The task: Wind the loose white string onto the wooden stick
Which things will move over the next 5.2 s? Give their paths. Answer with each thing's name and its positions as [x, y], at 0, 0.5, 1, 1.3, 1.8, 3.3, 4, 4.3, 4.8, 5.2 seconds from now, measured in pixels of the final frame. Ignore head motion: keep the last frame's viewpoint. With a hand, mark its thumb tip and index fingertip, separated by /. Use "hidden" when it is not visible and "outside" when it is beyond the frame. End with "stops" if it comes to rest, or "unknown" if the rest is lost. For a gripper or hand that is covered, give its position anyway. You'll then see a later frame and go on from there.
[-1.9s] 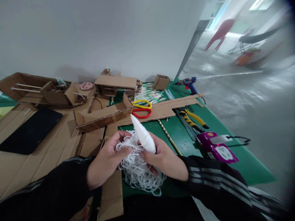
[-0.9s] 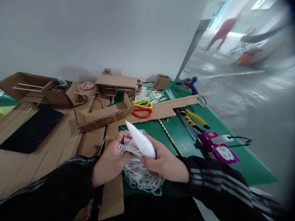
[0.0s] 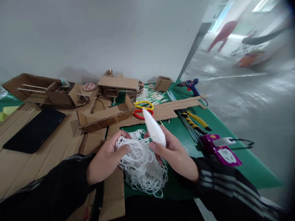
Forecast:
wooden stick wound with white string: [155, 130] [154, 131] [155, 131] [153, 131] [154, 135] [148, 134] [147, 135] [148, 134] [150, 131] [146, 137]
left hand: [130, 145]/[131, 141] [131, 146]/[134, 145] [135, 154]/[132, 149] [137, 152]/[139, 151] [132, 147]/[126, 154] [136, 145]/[133, 140] [138, 150]/[133, 139] [138, 153]/[131, 140] [137, 148]/[132, 142] [135, 146]/[133, 141]
right hand: [148, 142]/[149, 136] [143, 150]/[146, 140] [145, 147]/[148, 139] [144, 150]/[146, 140] [158, 142]/[155, 146] [141, 150]/[142, 140] [137, 150]/[137, 142] [138, 152]/[143, 151] [139, 148]/[142, 147] [138, 155]/[135, 147]

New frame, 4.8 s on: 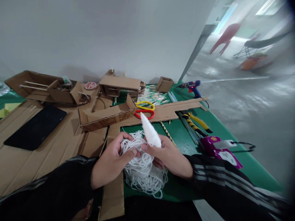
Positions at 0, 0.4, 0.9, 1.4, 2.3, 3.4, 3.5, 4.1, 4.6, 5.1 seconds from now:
wooden stick wound with white string: [151, 131] [147, 138] [147, 135] [150, 133] [153, 144] [142, 147] [138, 145] [120, 135] [149, 152] [122, 133]
tangle of loose white string: [142, 163] [142, 165] [141, 163] [142, 167] [140, 165] [147, 169] [147, 167] [148, 161] [153, 170] [147, 165]
left hand: [137, 148]/[133, 142] [136, 146]/[133, 141] [130, 143]/[128, 135] [135, 153]/[125, 146] [135, 145]/[137, 138] [146, 155]/[146, 144] [139, 152]/[138, 142] [114, 148]/[120, 132] [139, 165]/[144, 144] [119, 142]/[125, 130]
right hand: [140, 148]/[143, 147] [138, 155]/[136, 147] [140, 152]/[140, 147] [140, 150]/[142, 148] [157, 151]/[153, 147] [158, 139]/[163, 149] [160, 137]/[165, 147] [157, 130]/[157, 139] [156, 122]/[154, 130] [151, 144]/[149, 121]

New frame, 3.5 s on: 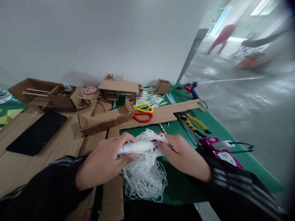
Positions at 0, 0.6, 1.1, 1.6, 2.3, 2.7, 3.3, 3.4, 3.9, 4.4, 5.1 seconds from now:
wooden stick wound with white string: [136, 147] [117, 138] [146, 154] [120, 137] [125, 150] [129, 149] [136, 115] [136, 116] [132, 123] [131, 123] [127, 125]
tangle of loose white string: [144, 170] [145, 164] [150, 173] [144, 168] [144, 168] [144, 168] [145, 163] [145, 163] [144, 170] stops
left hand: [137, 155]/[136, 145] [111, 152]/[118, 136] [136, 168]/[142, 147] [116, 146]/[122, 134] [119, 158]/[124, 143] [129, 159]/[131, 139] [149, 169]/[142, 193] [153, 177]/[147, 199] [132, 126]/[135, 111] [132, 128]/[144, 120] [129, 127]/[133, 116]
right hand: [157, 140]/[163, 150] [154, 133]/[154, 142] [153, 124]/[151, 133] [149, 146]/[146, 124] [167, 109]/[165, 115] [157, 143]/[150, 143] [161, 123]/[162, 122] [162, 124]/[162, 123] [161, 129]/[160, 128] [161, 130]/[160, 132] [160, 132]/[158, 137]

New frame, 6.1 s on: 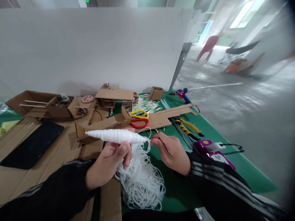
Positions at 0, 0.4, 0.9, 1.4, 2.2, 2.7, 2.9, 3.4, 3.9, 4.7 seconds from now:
left hand: [126, 141]/[132, 128] [128, 141]/[133, 131] [130, 143]/[132, 132] [131, 143]/[133, 133] [132, 145]/[134, 133] [131, 143]/[133, 132] [131, 144]/[133, 132] [130, 142]/[130, 129] [129, 141]/[129, 127] [128, 140]/[129, 126]
right hand: [154, 139]/[152, 145] [153, 142]/[152, 146] [152, 142]/[150, 147] [151, 143]/[150, 145] [151, 143]/[150, 146] [150, 145]/[150, 144] [153, 142]/[151, 147] [154, 140]/[152, 143] [151, 145]/[151, 147] [151, 142]/[151, 142]

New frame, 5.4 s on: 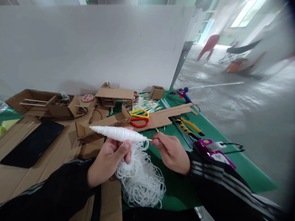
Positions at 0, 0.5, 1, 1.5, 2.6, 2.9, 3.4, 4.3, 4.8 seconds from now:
wooden stick wound with white string: [119, 134] [119, 133] [123, 133] [126, 138] [123, 135] [122, 135] stops
left hand: [129, 140]/[130, 127] [128, 139]/[131, 128] [130, 141]/[134, 131] [137, 145]/[138, 135] [133, 142]/[132, 129] [133, 142]/[131, 129] [134, 144]/[134, 132] [134, 144]/[132, 130] [132, 142]/[131, 128]
right hand: [154, 141]/[153, 145] [152, 142]/[153, 143] [152, 144]/[146, 139] [148, 145]/[148, 143] [153, 140]/[153, 140] [153, 142]/[152, 141] [151, 144]/[151, 142] [153, 143]/[152, 143] [155, 142]/[155, 146]

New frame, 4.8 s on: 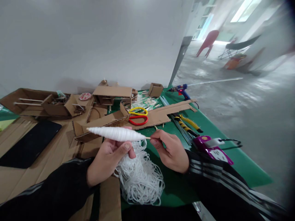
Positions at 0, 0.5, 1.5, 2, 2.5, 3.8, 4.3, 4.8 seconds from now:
wooden stick wound with white string: [118, 133] [119, 133] [118, 137] [126, 173] [128, 182] [128, 179] [129, 176] [120, 136]
left hand: [130, 140]/[129, 126] [129, 139]/[129, 127] [131, 142]/[129, 131] [134, 165]/[143, 159] [135, 164]/[144, 165] [134, 161]/[143, 161] [134, 161]/[143, 160] [132, 143]/[131, 133]
right hand: [153, 139]/[153, 144] [154, 138]/[153, 142] [153, 139]/[151, 140] [153, 156]/[147, 144] [150, 162]/[148, 159] [148, 160]/[143, 158] [168, 126]/[165, 128] [167, 127]/[161, 122]

